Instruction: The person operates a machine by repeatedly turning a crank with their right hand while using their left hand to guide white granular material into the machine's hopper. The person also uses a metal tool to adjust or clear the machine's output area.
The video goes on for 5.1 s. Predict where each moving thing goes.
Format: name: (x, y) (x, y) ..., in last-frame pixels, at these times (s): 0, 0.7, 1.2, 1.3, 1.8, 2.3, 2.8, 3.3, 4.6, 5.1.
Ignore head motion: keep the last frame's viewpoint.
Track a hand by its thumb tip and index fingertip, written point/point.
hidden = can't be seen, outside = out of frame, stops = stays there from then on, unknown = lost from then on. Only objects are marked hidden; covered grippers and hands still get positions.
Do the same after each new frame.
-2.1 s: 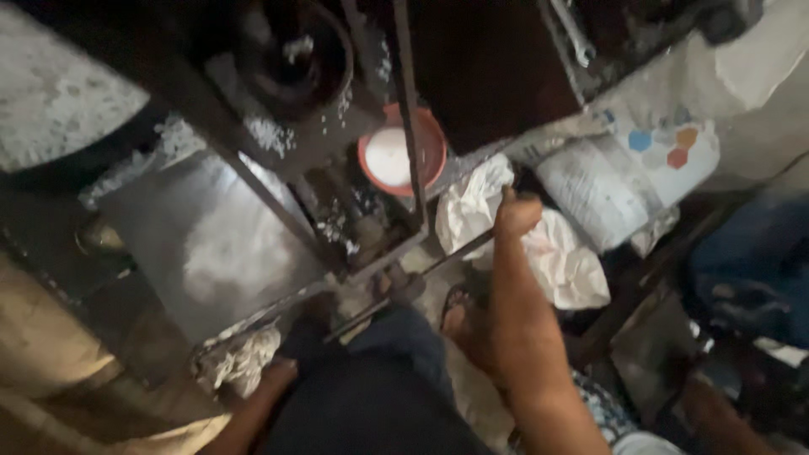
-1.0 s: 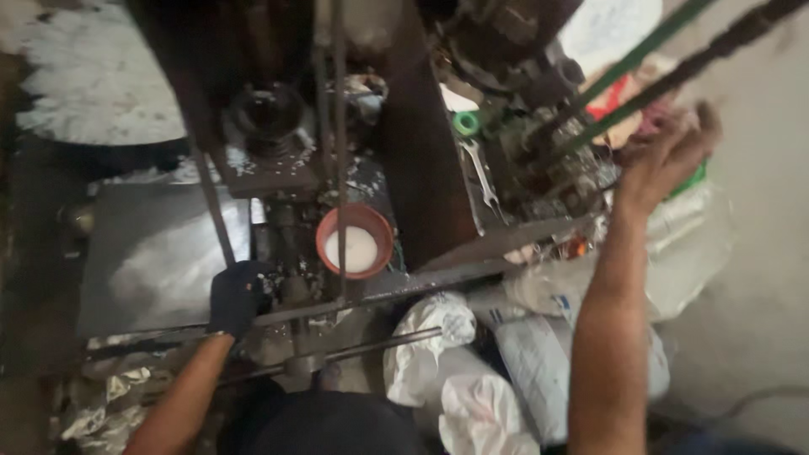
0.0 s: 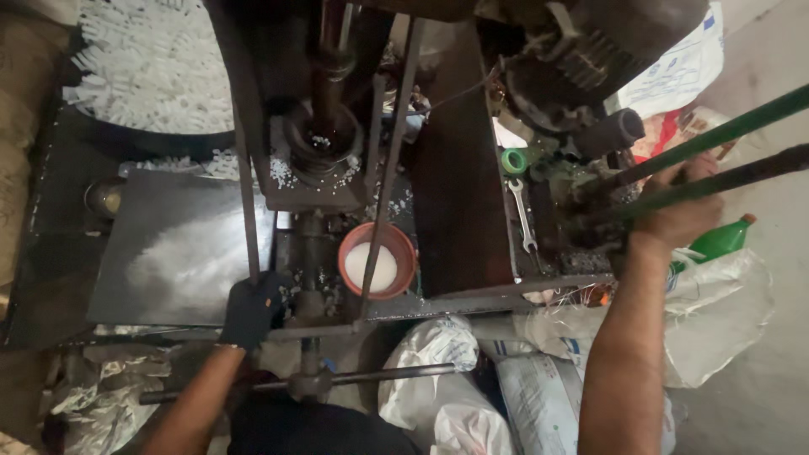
metal T-bar crank handle: (310, 382) (310, 382) (310, 382) (310, 382) (325, 377) (327, 381) (339, 387) (320, 350) (353, 383) (353, 383)
thin lever with dark grip: hidden (646, 235) (686, 229) (694, 228) (703, 258) (698, 221) stops
left hand: (276, 279)/(286, 286) (277, 278)/(284, 286) (276, 278)/(284, 277) (273, 280)/(281, 272) (252, 353)/(249, 331) (229, 399)/(223, 382) (210, 395)/(202, 391) (236, 373)/(239, 365) (166, 269)/(146, 246) (243, 242)/(228, 212)
right hand: (680, 162)/(676, 169) (686, 163)/(680, 158) (646, 173)/(668, 189) (671, 200)/(683, 222) (717, 253)/(704, 260) (500, 337)/(492, 333) (483, 347)/(471, 362) (364, 368)/(361, 379) (325, 263)/(330, 266) (347, 225)/(348, 222)

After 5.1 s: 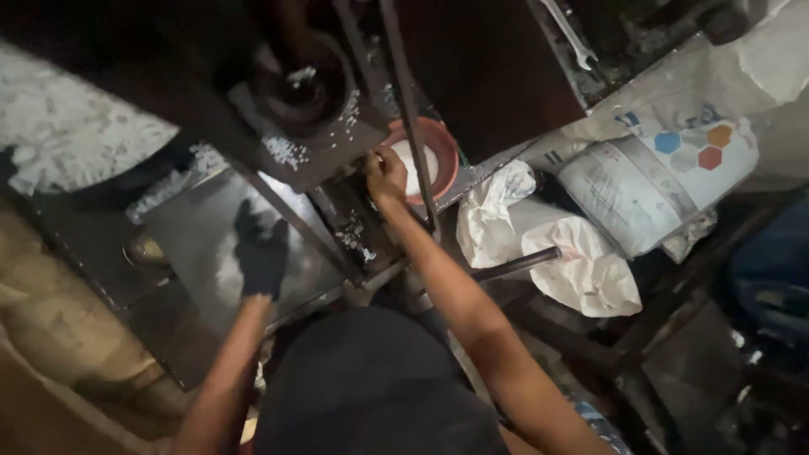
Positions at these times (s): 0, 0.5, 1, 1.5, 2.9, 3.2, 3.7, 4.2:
steel mold block with pins: hidden hidden (252, 231) (244, 244) (243, 257) (243, 257) (243, 257) (249, 248)
flat steel mold plate: hidden hidden (270, 239) (260, 255) (272, 286) (277, 260) hidden hidden
left hand: (284, 228)/(248, 207) (312, 190)/(291, 170) (270, 246)/(226, 236) (263, 262)/(217, 250) (264, 339)/(251, 310) (288, 268)/(270, 246) (312, 182)/(304, 174) (256, 245)/(252, 221)
right hand: (370, 155)/(368, 150) (354, 161)/(351, 154) (347, 152)/(346, 146) (353, 177)/(350, 169) (271, 312)/(271, 248) (322, 277)/(320, 263) (381, 220)/(385, 215) (385, 215)/(385, 203)

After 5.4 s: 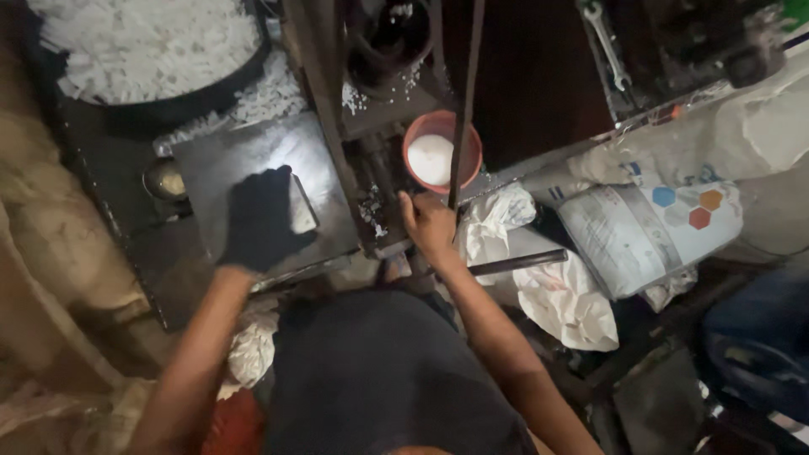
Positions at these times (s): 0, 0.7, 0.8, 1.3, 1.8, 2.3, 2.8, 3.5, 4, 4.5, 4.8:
steel mold block with pins: (296, 205) (315, 212) (303, 217) (255, 227) (261, 221) (251, 227) (234, 216) (247, 229) (261, 222) stops
small white molded plastic piece: hidden hidden hidden hidden (284, 235) (302, 220) hidden hidden hidden hidden hidden
left hand: (321, 231)/(289, 166) (325, 223)/(316, 201) (308, 240)/(300, 192) (233, 206)/(235, 198) (241, 208)/(235, 204) (215, 241)/(203, 224) (247, 254)/(196, 214) (260, 239)/(239, 232) (331, 237)/(323, 221) (347, 165)/(336, 154) (316, 221)/(304, 209)
right hand: (402, 194)/(417, 211) (409, 197)/(415, 200) (412, 202)/(416, 198) (276, 239)/(277, 240) (292, 238)/(292, 245) (311, 214)/(308, 216) (182, 38)/(178, 28) (256, 213)/(246, 208) (383, 213)/(387, 223) (401, 205)/(405, 203) (367, 236)/(365, 225)

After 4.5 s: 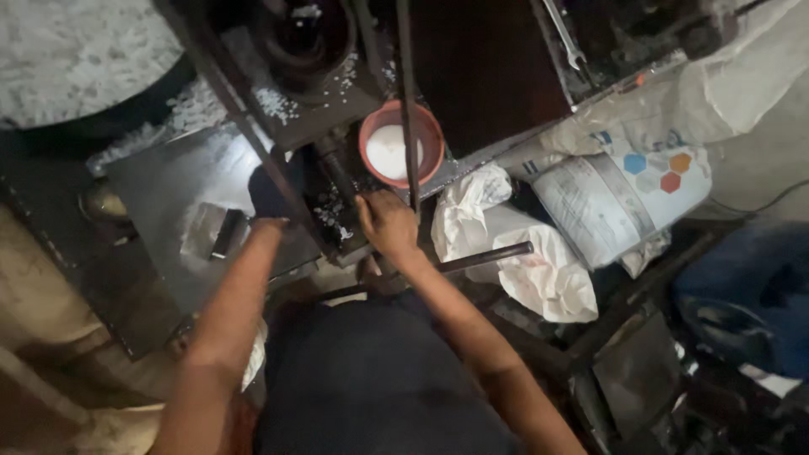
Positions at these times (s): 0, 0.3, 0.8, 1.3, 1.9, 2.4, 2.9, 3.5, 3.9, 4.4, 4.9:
metal T-bar crank handle: (398, 277) (398, 277) (398, 277) (398, 277) (398, 277) (398, 277) (398, 277) (381, 277) (390, 276) stops
steel mold block with pins: (212, 231) (212, 231) (190, 224) (206, 204) (250, 118) hidden hidden (294, 141) stops
flat steel mold plate: hidden (267, 203) (243, 233) (225, 211) (262, 134) hidden hidden hidden hidden hidden hidden
left hand: (300, 159)/(288, 146) (271, 221)/(257, 208) (175, 250)/(167, 233) (231, 227)/(192, 203) (278, 137)/(236, 105) (279, 129)/(272, 113) (250, 177)/(259, 171) (287, 307)/(287, 287) (292, 323)/(285, 313) (320, 321)/(311, 314) (325, 200)/(326, 197)
right hand: (358, 200)/(363, 197) (324, 236)/(321, 224) (229, 237)/(260, 205) (304, 240)/(302, 231) (357, 191)/(360, 185) (355, 195)/(357, 188) (371, 228)/(374, 220) (387, 251)/(374, 253) (543, 210)/(517, 202) (502, 184)/(512, 196) (537, 158)/(543, 152)

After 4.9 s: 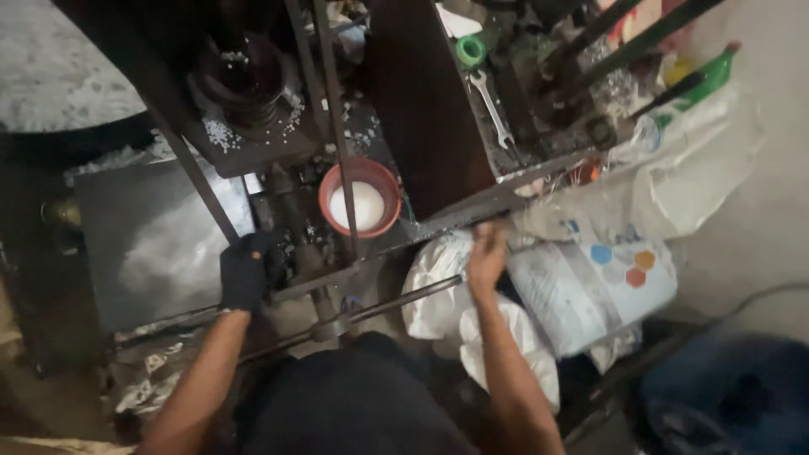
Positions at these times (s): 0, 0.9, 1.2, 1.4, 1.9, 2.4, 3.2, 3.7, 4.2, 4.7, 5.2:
thin lever with dark grip: (670, 95) (660, 67) (657, 65) (658, 68) (663, 71) (671, 77) (676, 136) (672, 138) (681, 107) stops
left hand: (267, 236)/(271, 235) (255, 244)/(264, 235) (258, 236)/(268, 240) (257, 237)/(269, 240) (258, 236)/(268, 241) (261, 236)/(271, 245) (261, 236)/(269, 237) (267, 279)/(253, 268) (248, 356)/(244, 340) (250, 356)/(244, 355) (241, 316)/(253, 312)
right hand: (484, 223)/(494, 219) (648, 22)/(652, 33) (655, 16)/(658, 27) (657, 23)/(660, 21) (666, 3)/(657, 23) (669, 8)/(667, 4) (686, 110)/(677, 137) (693, 126)/(703, 114) (479, 261)/(471, 277) (492, 260)/(480, 283) (167, 401)/(166, 395)

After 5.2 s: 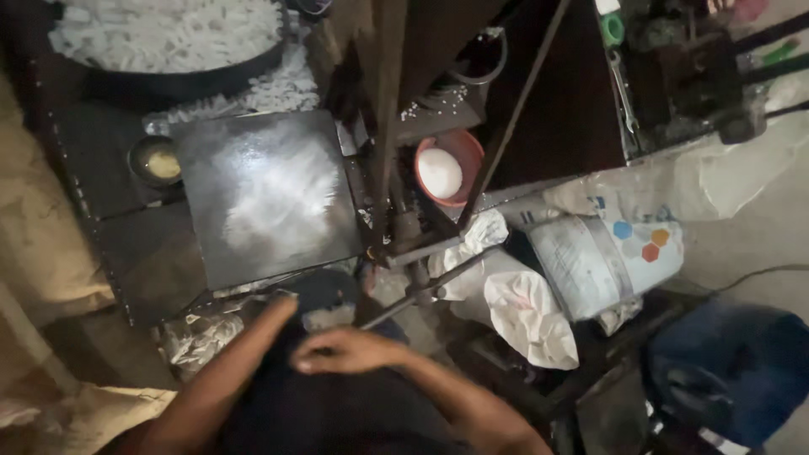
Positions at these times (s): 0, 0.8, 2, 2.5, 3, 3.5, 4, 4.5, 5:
steel mold block with pins: (368, 156) (368, 156) (368, 156) (368, 156) (368, 156) (368, 156) (296, 197) (316, 217) (354, 205)
flat steel mold plate: hidden hidden (300, 224) (309, 229) (341, 183) hidden hidden hidden hidden
left hand: (336, 288)/(344, 285) (360, 184)/(352, 166) (253, 235)/(235, 225) (271, 282)/(265, 257) (347, 196)/(338, 187) (375, 156)/(371, 150) (302, 226)/(288, 174) (305, 199)/(310, 192) (355, 236)/(345, 170)
right hand: (312, 368)/(303, 363) (426, 152)/(427, 149) (302, 252)/(321, 207) (291, 250)/(325, 194) (405, 231)/(406, 224) (428, 214)/(431, 208) (428, 211)/(431, 205) (429, 210)/(440, 227) (427, 212)/(434, 221)

